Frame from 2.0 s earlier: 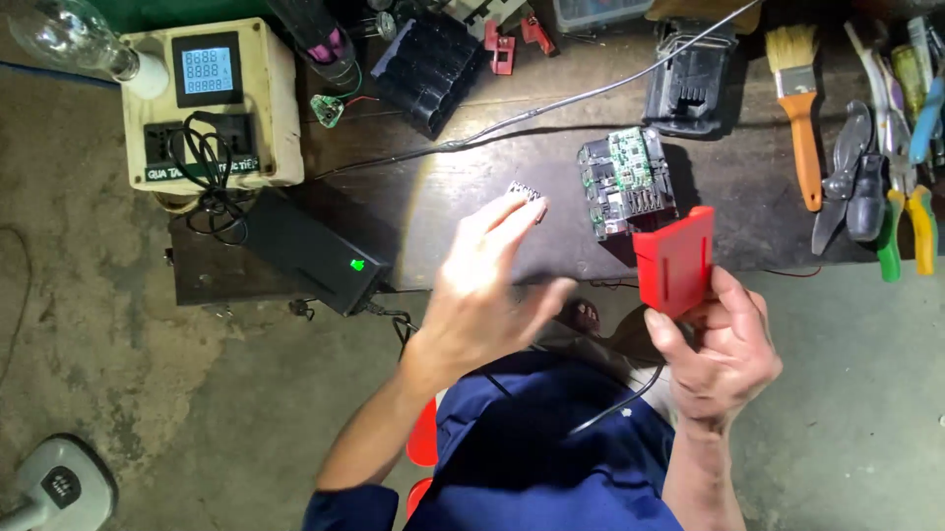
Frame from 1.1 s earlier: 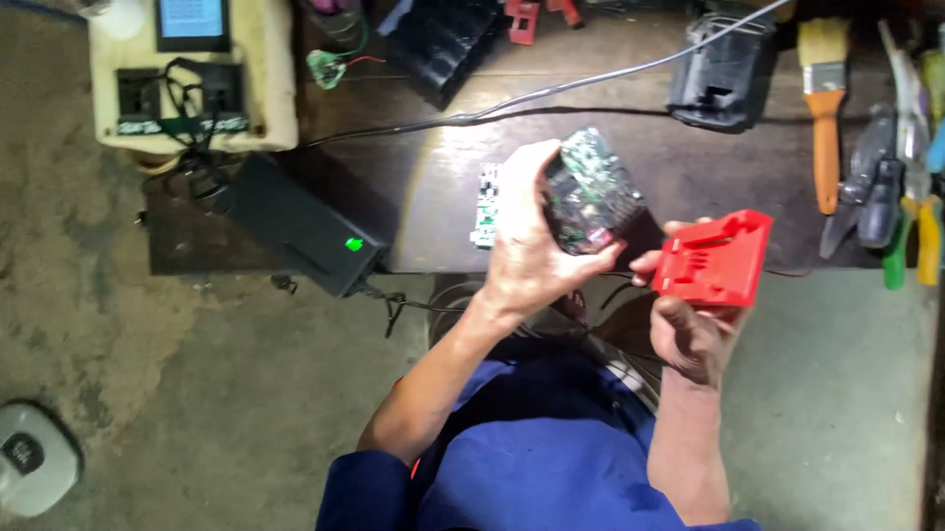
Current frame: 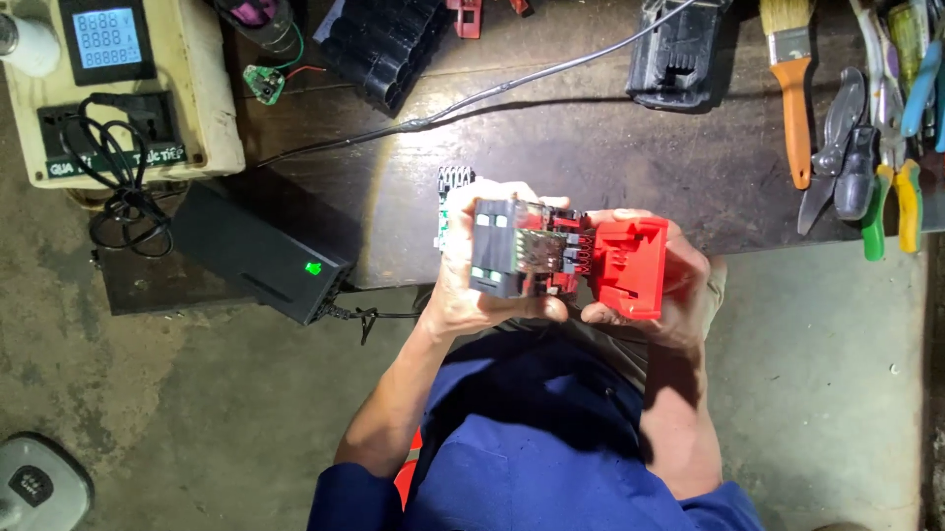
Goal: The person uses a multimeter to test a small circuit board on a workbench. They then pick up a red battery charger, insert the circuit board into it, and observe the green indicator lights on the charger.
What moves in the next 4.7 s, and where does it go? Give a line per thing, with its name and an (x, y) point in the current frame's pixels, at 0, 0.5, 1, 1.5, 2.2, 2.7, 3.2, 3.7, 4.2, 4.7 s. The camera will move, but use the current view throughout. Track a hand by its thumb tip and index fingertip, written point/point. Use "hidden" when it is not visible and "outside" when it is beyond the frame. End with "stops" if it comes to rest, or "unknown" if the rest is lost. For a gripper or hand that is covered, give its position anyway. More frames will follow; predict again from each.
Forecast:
red battery charger dock: (629, 267) (616, 277) (611, 282) (608, 280) (602, 281) (599, 279) (595, 276) (601, 270) (627, 227) (635, 203)
black battery pack with exposed circuit board: (529, 248) (520, 266) (516, 274) (518, 277) (530, 277) (537, 279) (551, 276) (552, 263) (568, 210) (586, 179)
left hand: (573, 321)/(519, 191) (495, 232)/(541, 199) (557, 344)/(511, 225) (562, 347)/(515, 228) (559, 329)/(521, 223) (561, 318)/(527, 228) (557, 314)/(535, 225) (557, 331)/(521, 218) (571, 300)/(526, 148) (590, 245)/(537, 163)
right hand: (589, 324)/(628, 221) (612, 220)/(588, 223) (582, 330)/(604, 241) (592, 328)/(605, 236) (577, 314)/(601, 233) (578, 319)/(599, 234) (589, 309)/(584, 237) (578, 305)/(598, 229) (582, 268)/(634, 193) (602, 247)/(667, 166)

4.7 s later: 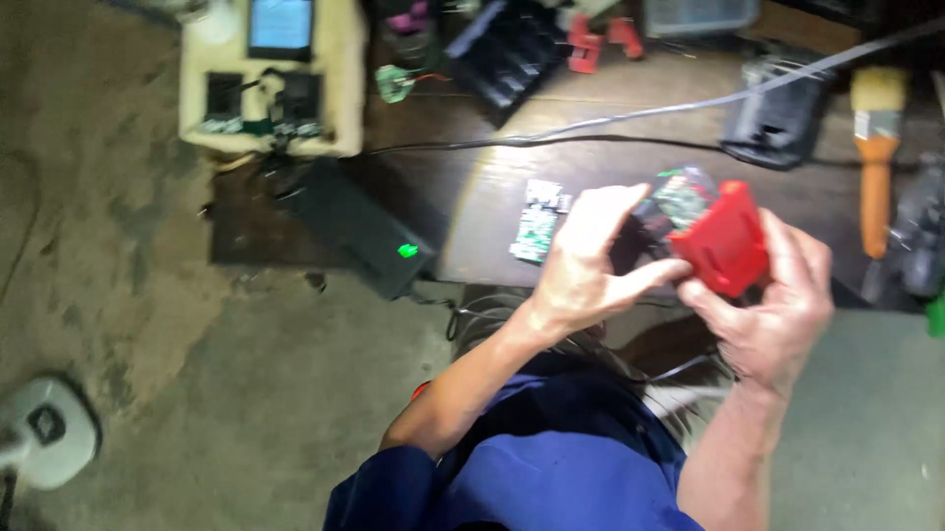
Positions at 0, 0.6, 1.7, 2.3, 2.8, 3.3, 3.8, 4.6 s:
left hand: (680, 271)/(643, 188) (682, 257)/(642, 204) (165, 96)/(155, 60) (261, 91)/(293, 62) (272, 77)/(295, 63) (282, 77)/(293, 63) (221, 124)/(190, 95) (502, 388)/(491, 400)
right hand: (682, 278)/(762, 211) (698, 290)/(761, 219) (693, 285)/(747, 210) (693, 282)/(758, 210) (691, 281)/(756, 209) (691, 280)/(758, 210) (694, 283)/(760, 209) (859, 235)/(826, 209)

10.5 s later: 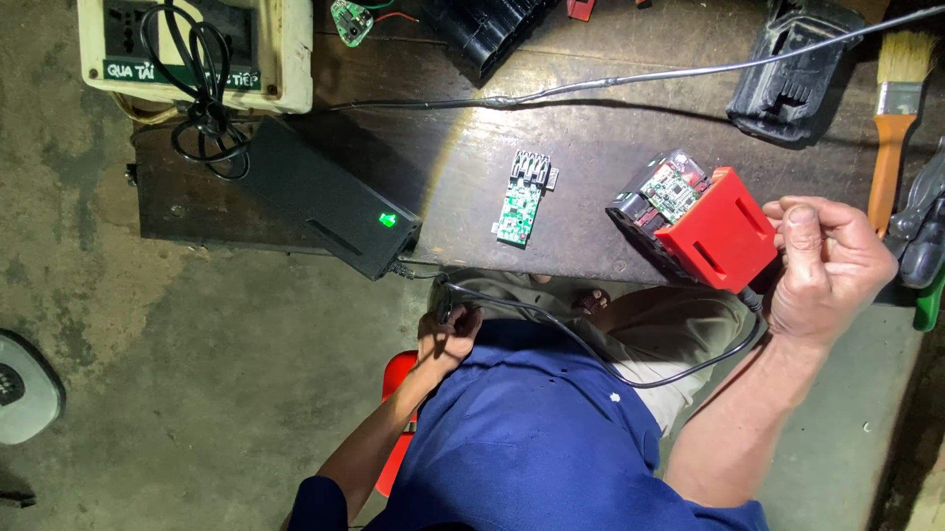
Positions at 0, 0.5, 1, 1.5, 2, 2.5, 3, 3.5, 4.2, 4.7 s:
black battery pack with exposed circuit board: (661, 204) (661, 204) (661, 204) (661, 204) (661, 204) (661, 204) (661, 204) (661, 204) (674, 193) (677, 187)
left hand: (481, 316)/(471, 324) (481, 316)/(470, 325) (481, 316)/(471, 325) (480, 316)/(472, 320) (472, 314)/(462, 335) (478, 318)/(472, 323) (481, 313)/(473, 315) (502, 329)/(504, 322) (731, 300)/(643, 196) (716, 281)/(664, 159)
right hand: (799, 204)/(788, 207) (799, 205)/(787, 207) (798, 206)/(789, 206) (796, 205)/(787, 206) (789, 210)/(777, 203) (793, 209)/(785, 205) (798, 280)/(801, 207) (722, 312)/(779, 214) (683, 280)/(784, 210) (682, 269)/(762, 223)

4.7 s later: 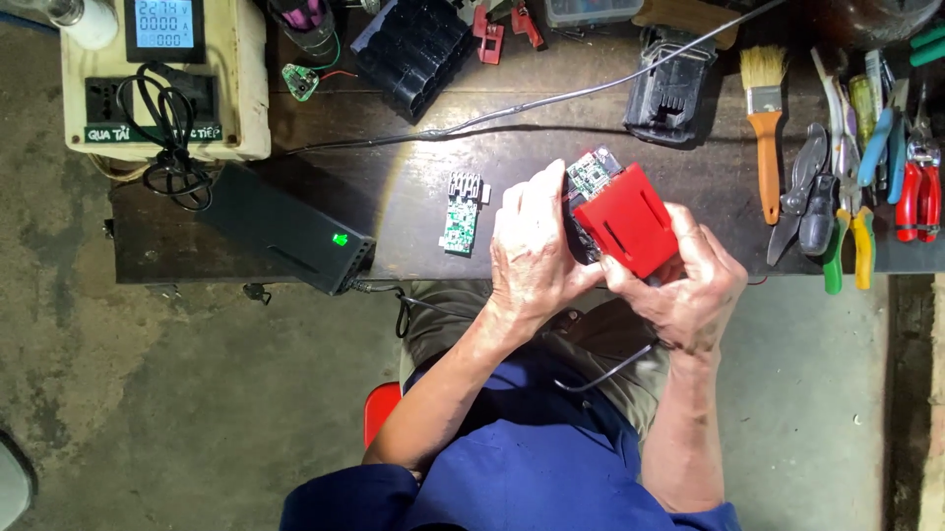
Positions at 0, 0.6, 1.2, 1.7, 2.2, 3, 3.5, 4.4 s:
red battery charger dock: (629, 223) (685, 271) (668, 301) (673, 298) (679, 291) (681, 288) (678, 285) (673, 292)
black battery pack with exposed circuit board: (594, 192) (598, 207) (595, 222) (589, 219) (592, 216) (591, 218) (580, 216) (576, 216)
left hand: (626, 261)/(561, 162) (613, 260)/(562, 165) (599, 268)/(564, 183) (595, 261)/(559, 173) (599, 259)/(552, 177) (591, 262)/(560, 174) (605, 273)/(554, 164) (604, 273)/(561, 164)
right hand: (597, 254)/(652, 207) (645, 308)/(693, 265) (619, 332)/(675, 261) (629, 326)/(677, 259) (637, 318)/(682, 253) (643, 324)/(679, 252) (653, 324)/(674, 251) (655, 333)/(673, 253)

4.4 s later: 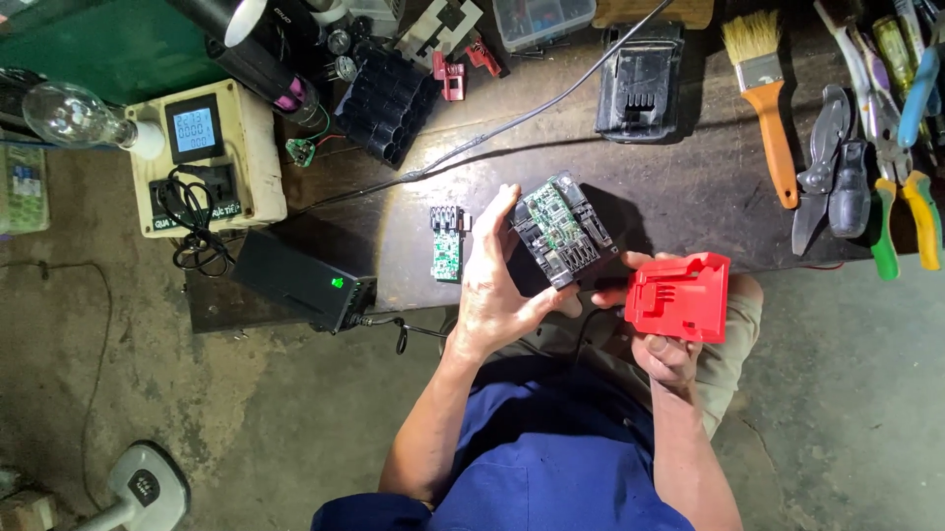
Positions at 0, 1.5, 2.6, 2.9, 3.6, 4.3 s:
red battery charger dock: (679, 296) (668, 318) (641, 311) (637, 304) (671, 321) (733, 348)
black battery pack with exposed circuit board: (561, 230) (564, 217) (558, 230) (558, 237) (547, 219) (530, 212)
left hand: (574, 290)/(507, 191) (579, 270)/(512, 186) (572, 281)/(514, 205) (567, 281)/(519, 211) (521, 260)/(539, 232) (512, 246)/(520, 223)
right hand: (651, 346)/(668, 257) (659, 271)/(605, 270) (600, 330)/(658, 265) (587, 325)/(654, 265) (614, 323)/(672, 262) (657, 337)/(708, 290)

